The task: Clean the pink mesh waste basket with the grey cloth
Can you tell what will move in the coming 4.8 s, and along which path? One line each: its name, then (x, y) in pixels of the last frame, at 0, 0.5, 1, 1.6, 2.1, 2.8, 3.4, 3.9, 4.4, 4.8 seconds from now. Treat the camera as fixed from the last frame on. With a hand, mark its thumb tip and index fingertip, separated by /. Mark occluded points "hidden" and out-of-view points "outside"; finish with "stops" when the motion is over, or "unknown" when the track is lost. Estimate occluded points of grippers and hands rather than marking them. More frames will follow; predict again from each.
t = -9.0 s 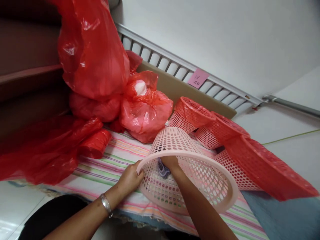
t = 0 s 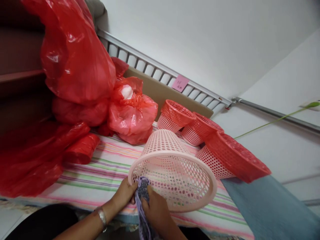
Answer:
grey cloth: (143, 205) (154, 173) (155, 172) (150, 206) (156, 168) (148, 200) (156, 173) (152, 187) (147, 206) (155, 177)
left hand: (142, 178)/(140, 190) (142, 178)/(143, 182) (141, 179)/(141, 184) (142, 178)/(142, 183) (141, 178)/(143, 181) (140, 178)/(142, 184) (139, 178)/(144, 177) (139, 178)/(143, 177) (139, 177)/(143, 178) (140, 178)/(144, 176)
right hand: (145, 197)/(144, 192) (154, 158)/(154, 155) (154, 157)/(155, 155) (150, 192)/(150, 184) (154, 151)/(154, 147) (150, 188)/(150, 182) (155, 159)/(155, 155) unknown

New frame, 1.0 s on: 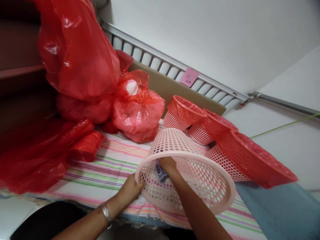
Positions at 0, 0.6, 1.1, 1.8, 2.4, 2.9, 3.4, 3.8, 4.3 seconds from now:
grey cloth: (161, 172) (155, 208) (162, 168) (153, 201) (162, 173) (158, 188) (152, 208) (161, 176) (163, 168)
left hand: (146, 179)/(147, 184) (147, 179)/(147, 184) (146, 179)/(148, 181) (146, 179)/(147, 184) (145, 179)/(150, 177) (144, 178)/(148, 177) (144, 178)/(148, 178) (145, 179)/(150, 176) (148, 184)/(150, 181)
right hand: (160, 156)/(161, 154) (156, 193)/(155, 184) (160, 149)/(160, 145) (156, 189)/(155, 182) (161, 158)/(161, 154) unknown

